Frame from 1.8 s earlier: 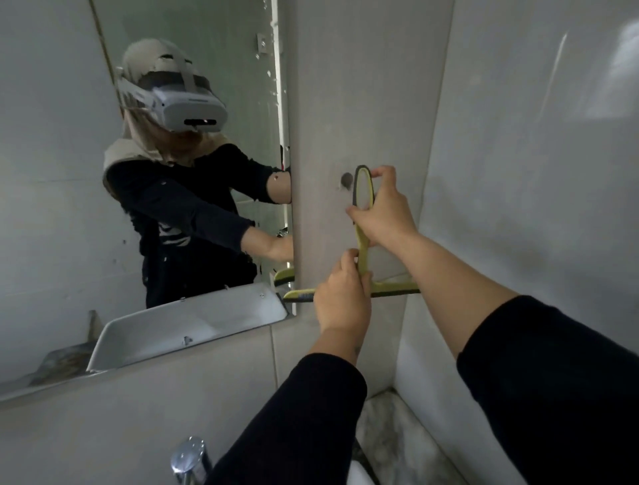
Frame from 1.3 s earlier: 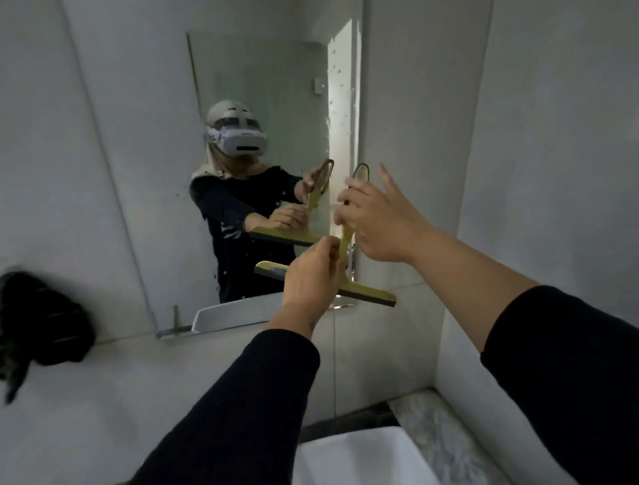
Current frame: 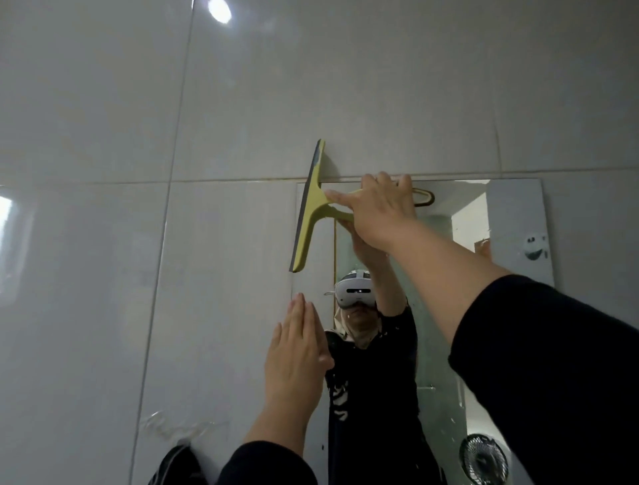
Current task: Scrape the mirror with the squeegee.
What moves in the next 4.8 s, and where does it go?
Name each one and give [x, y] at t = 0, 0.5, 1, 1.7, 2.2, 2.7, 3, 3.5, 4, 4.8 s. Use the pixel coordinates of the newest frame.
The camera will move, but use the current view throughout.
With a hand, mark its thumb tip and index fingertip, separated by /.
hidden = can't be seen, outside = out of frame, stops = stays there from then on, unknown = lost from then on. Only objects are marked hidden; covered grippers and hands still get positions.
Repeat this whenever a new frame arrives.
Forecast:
yellow-green squeegee: [334, 204] [437, 203] [515, 229] [358, 274] [371, 284] [472, 289] [516, 313] [458, 338] [383, 348] [392, 364]
left hand: [320, 347]/[303, 292] [318, 352]/[304, 294] [317, 349]/[301, 296] [313, 362]/[264, 316] [311, 368]/[266, 322] [300, 374]/[265, 325] [301, 373]/[266, 326] [302, 374]/[266, 327] [313, 373]/[266, 326] [317, 389]/[269, 327]
right hand: [357, 197]/[326, 180] [480, 213]/[439, 185] [519, 247]/[514, 217] [355, 296]/[363, 259] [402, 307]/[366, 275] [504, 316]/[465, 282] [537, 349]/[508, 302] [453, 360]/[458, 326] [381, 379]/[382, 335] [422, 397]/[383, 351]

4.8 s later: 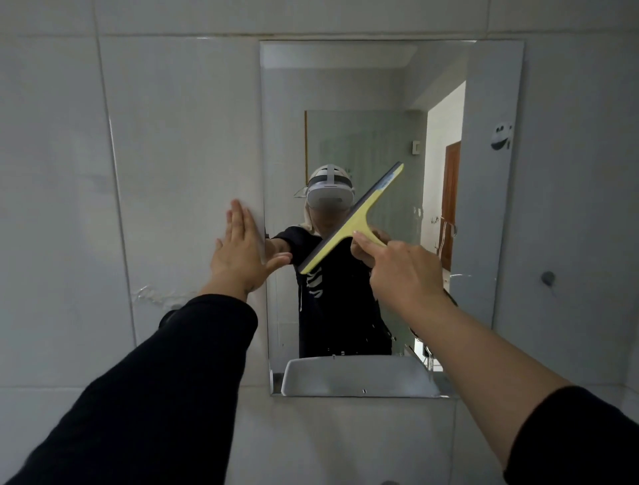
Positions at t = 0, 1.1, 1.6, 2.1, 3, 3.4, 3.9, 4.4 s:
yellow-green squeegee: [359, 229] [424, 271] [360, 290] [335, 307] [436, 301] [445, 315] [409, 366] [366, 369]
left hand: [292, 258]/[242, 207] [292, 259]/[242, 207] [285, 245]/[242, 208] [282, 247]/[242, 208] [281, 246]/[242, 208] [294, 303]/[289, 259] [295, 305]/[288, 260] [288, 307]/[289, 259]
right hand: [384, 253]/[352, 219] [421, 294]/[420, 260] [361, 318]/[360, 280] [340, 340]/[331, 293] [456, 334]/[429, 292] [456, 342]/[438, 307] [407, 392]/[403, 353] [364, 392]/[365, 356]

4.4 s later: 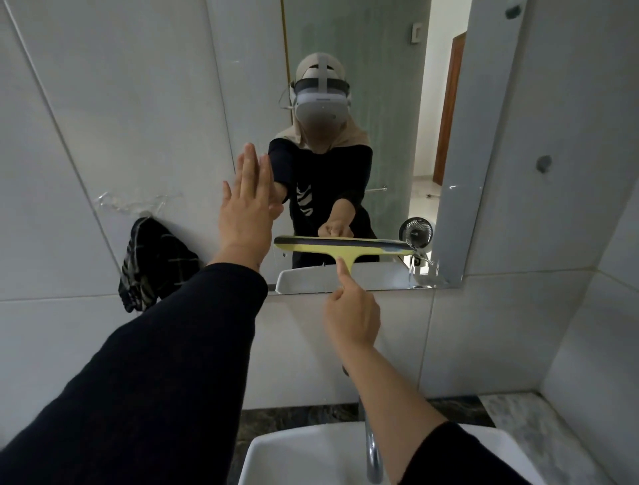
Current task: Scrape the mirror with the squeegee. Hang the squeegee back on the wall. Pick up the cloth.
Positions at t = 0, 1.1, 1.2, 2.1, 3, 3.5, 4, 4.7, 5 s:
yellow-green squeegee: [344, 261] [390, 275] [402, 273] [448, 332] [538, 261] [544, 233] [553, 186] [553, 186] hidden
left hand: [264, 209]/[258, 153] [336, 262]/[335, 218] [347, 266]/[346, 223] [349, 269]/[352, 225] [492, 295]/[523, 262] [514, 303]/[531, 256] [473, 282]/[486, 268] [171, 273]/[164, 250] [151, 253]/[116, 238]
right hand: [344, 284]/[346, 252] [411, 305]/[383, 266] [422, 302]/[395, 265] [448, 346]/[436, 321] [573, 194]/[595, 173] [533, 197]/[552, 163] [504, 225]/[510, 196] [216, 257]/[209, 255] [156, 234]/[152, 217]

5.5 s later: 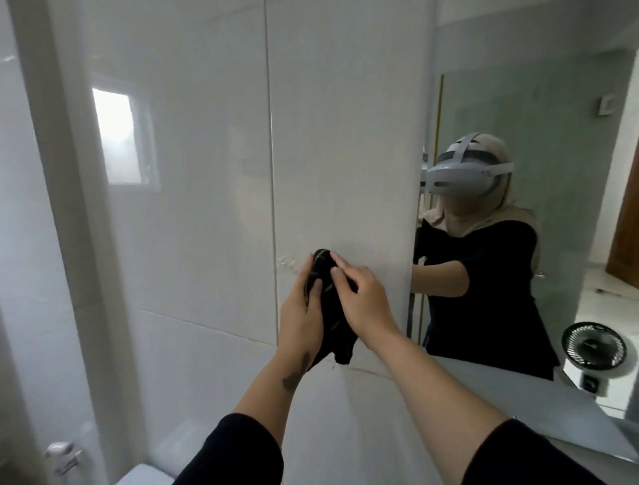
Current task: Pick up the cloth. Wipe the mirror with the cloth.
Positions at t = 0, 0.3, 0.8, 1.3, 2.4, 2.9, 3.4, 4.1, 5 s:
black checked cloth: [330, 306] [390, 242] outside [489, 28] outside outside [468, 156] outside [556, 237]
left hand: [317, 281]/[318, 251] [384, 198]/[383, 160] [474, 151]/[443, 101] [475, 190]/[435, 113] [478, 193]/[437, 110] [478, 193]/[436, 113] [450, 247]/[410, 189] [437, 256]/[420, 192] [444, 260]/[419, 198]
right hand: [334, 267]/[329, 249] [395, 181]/[396, 148] outside [424, 37]/outside outside [624, 37]/outside [413, 168]/[414, 117] outside [490, 228]/[511, 178]

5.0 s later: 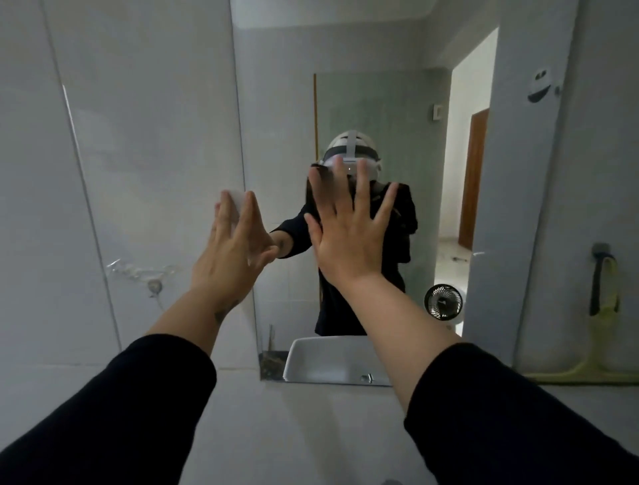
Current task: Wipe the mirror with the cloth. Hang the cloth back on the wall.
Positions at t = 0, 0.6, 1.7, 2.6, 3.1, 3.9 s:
black checked cloth: [359, 218] [322, 287] [462, 369] [228, 361] [144, 356] [157, 338]
left hand: [276, 247]/[243, 188] [289, 327]/[255, 275] [291, 328]/[260, 278] [178, 350]/[191, 331] [111, 314]/[118, 307] [134, 330]/[146, 295]
right hand: [308, 214]/[317, 167] [285, 297]/[278, 253] [421, 355]/[438, 321] [211, 363]/[184, 341] [140, 318]/[126, 289] [162, 332]/[162, 296]

